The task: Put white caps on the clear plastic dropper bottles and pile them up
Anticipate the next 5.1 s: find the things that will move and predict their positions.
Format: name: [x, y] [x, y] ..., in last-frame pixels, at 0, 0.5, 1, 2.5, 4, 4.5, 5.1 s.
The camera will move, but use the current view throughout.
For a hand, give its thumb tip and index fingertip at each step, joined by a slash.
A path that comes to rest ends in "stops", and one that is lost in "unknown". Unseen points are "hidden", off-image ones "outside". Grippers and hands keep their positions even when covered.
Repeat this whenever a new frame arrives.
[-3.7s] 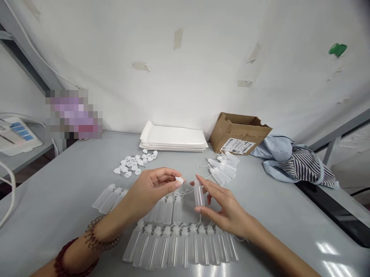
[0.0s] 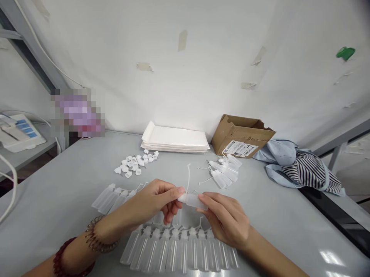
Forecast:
clear plastic dropper bottle: [177, 218] [177, 218] [177, 218] [177, 218] [177, 218] [177, 210] [178, 206]
left hand: [186, 187]/[179, 211] [187, 196]/[187, 199] [186, 189]/[181, 211] [183, 196]/[190, 196] [143, 173]/[146, 172] [148, 173]/[152, 172] [149, 174]/[153, 173]
right hand: [203, 207]/[199, 199] [203, 204]/[200, 193] [203, 202]/[199, 192] [199, 197]/[194, 198] [220, 195]/[226, 201] [176, 225]/[169, 195] [180, 218]/[172, 191]

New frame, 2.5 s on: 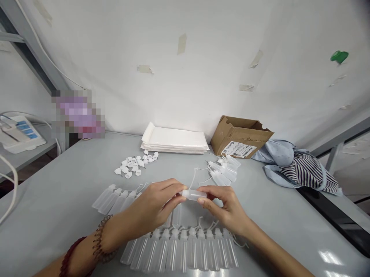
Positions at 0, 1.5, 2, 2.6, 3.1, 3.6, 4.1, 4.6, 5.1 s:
clear plastic dropper bottle: [177, 214] [177, 214] [177, 210] [178, 206] [179, 206] [180, 205] [191, 212] [194, 214] [196, 203]
left hand: [182, 196]/[189, 196] [143, 174]/[146, 173] [148, 173]/[151, 172] [149, 174]/[153, 174] [149, 174]/[153, 173] [149, 175]/[154, 174] [150, 174]/[154, 174] [190, 195]/[196, 207] [191, 208]/[186, 208]
right hand: [199, 197]/[194, 198] [219, 195]/[225, 200] [176, 225]/[168, 195] [180, 218]/[172, 192] [177, 227]/[173, 191] [176, 222]/[174, 197] [189, 190]/[186, 185] [208, 193]/[201, 193] [205, 191]/[198, 194]

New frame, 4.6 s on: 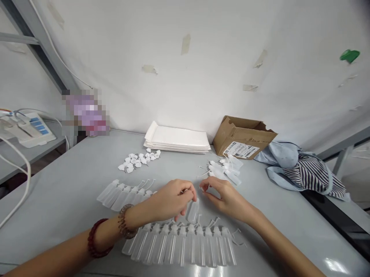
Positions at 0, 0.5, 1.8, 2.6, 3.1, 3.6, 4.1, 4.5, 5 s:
clear plastic dropper bottle: [193, 211] [195, 201] [187, 182] [192, 192] [200, 188] [205, 196] [187, 202] [191, 206] [195, 199]
white bottle cap: hidden hidden hidden hidden [171, 181] [176, 181] [181, 180] [190, 194] [192, 191]
left hand: [190, 193]/[195, 205] [190, 206]/[185, 205] [191, 184]/[188, 186] [192, 194]/[195, 194] [179, 172]/[181, 172] [181, 171]/[184, 173] [183, 175]/[186, 163] [193, 197]/[204, 176] [193, 189]/[207, 186]
right hand: [208, 192]/[201, 192] [205, 189]/[198, 192] [205, 186]/[192, 176] [195, 196]/[189, 183] [206, 187]/[196, 178] [209, 193]/[198, 180] [184, 211]/[178, 197] [190, 211]/[186, 212] [192, 204]/[186, 188]

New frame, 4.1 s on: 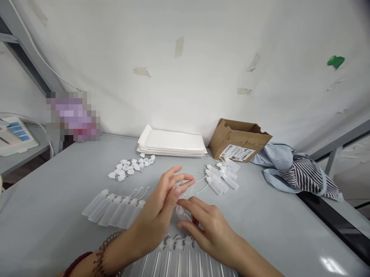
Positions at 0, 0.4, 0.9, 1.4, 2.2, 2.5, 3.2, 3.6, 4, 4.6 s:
clear plastic dropper bottle: [183, 213] [188, 218] [192, 210] [193, 204] [199, 207] [199, 207] [201, 202] [200, 204] [203, 201] [200, 202]
white bottle cap: [177, 189] [187, 205] [188, 201] [186, 198] [189, 203] [190, 203] [189, 198] [188, 200] [191, 197] [190, 202]
left hand: [179, 184]/[182, 170] [190, 208]/[201, 185] [190, 200]/[204, 195] [189, 197]/[196, 190] [185, 202]/[187, 212] [184, 202]/[195, 204] [189, 193]/[181, 214] [191, 198]/[186, 215] [187, 202]/[193, 197] [193, 203]/[189, 217]
right hand: [181, 224]/[173, 208] [187, 224]/[182, 226] [189, 216]/[183, 198] [192, 206]/[186, 192] [192, 208]/[192, 205] [195, 204]/[191, 204] [198, 204]/[196, 199] [199, 206]/[194, 200] [199, 204]/[198, 197] [204, 202]/[198, 201]

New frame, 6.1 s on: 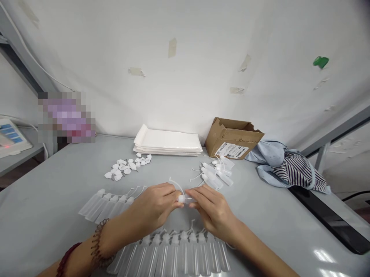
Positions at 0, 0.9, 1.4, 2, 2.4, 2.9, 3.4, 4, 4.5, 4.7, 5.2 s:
clear plastic dropper bottle: [191, 199] [190, 200] [192, 200] [191, 202] [191, 201] [213, 173] [223, 167] [222, 172] [220, 170] [224, 175] [224, 175]
white bottle cap: [182, 199] [181, 198] [183, 199] [182, 200] [182, 201] [205, 168] [215, 164] [214, 167] [212, 166] hidden hidden
white bottle cap: hidden hidden hidden hidden hidden hidden hidden hidden [139, 168] [144, 167] [155, 173]
left hand: [181, 200]/[173, 211] [184, 197]/[175, 217] [185, 199]/[179, 214] [186, 196]/[175, 221] [184, 197]/[174, 216] [170, 176]/[167, 185] [131, 158]/[129, 163] [139, 164]/[140, 169] [140, 169]/[139, 173] [144, 168]/[143, 171] [159, 175]/[152, 178]
right hand: [195, 201]/[184, 194] [193, 205]/[185, 196] [192, 199]/[183, 205] [193, 208]/[186, 199] [191, 200]/[184, 209] [212, 172]/[209, 174] [221, 167]/[221, 163] [219, 172]/[224, 168] [215, 172]/[218, 167] [204, 197]/[208, 203] [225, 271]/[214, 236]

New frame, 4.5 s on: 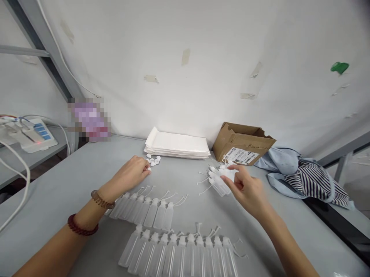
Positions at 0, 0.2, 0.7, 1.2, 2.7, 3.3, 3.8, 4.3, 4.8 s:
clear plastic dropper bottle: [230, 259] [230, 259] [230, 259] [233, 262] [204, 203] [195, 211] [195, 213] [193, 210] [197, 210]
white bottle cap: [149, 168] [154, 168] [165, 174] [164, 173] [186, 190] [189, 193] [185, 198] stops
left hand: [150, 169]/[149, 173] [154, 168]/[152, 171] [168, 176]/[162, 179] [167, 174]/[162, 177] [191, 190]/[188, 196] [194, 194]/[192, 200] [188, 200]/[186, 206] [186, 196]/[183, 205] [188, 198]/[181, 208]
right hand: [224, 177]/[227, 172] [212, 201]/[216, 207] outside/[222, 242] outside/[234, 251] [203, 215]/[204, 190] [199, 225]/[196, 198] [203, 218]/[189, 203] [213, 214]/[191, 208] [205, 228]/[194, 236]

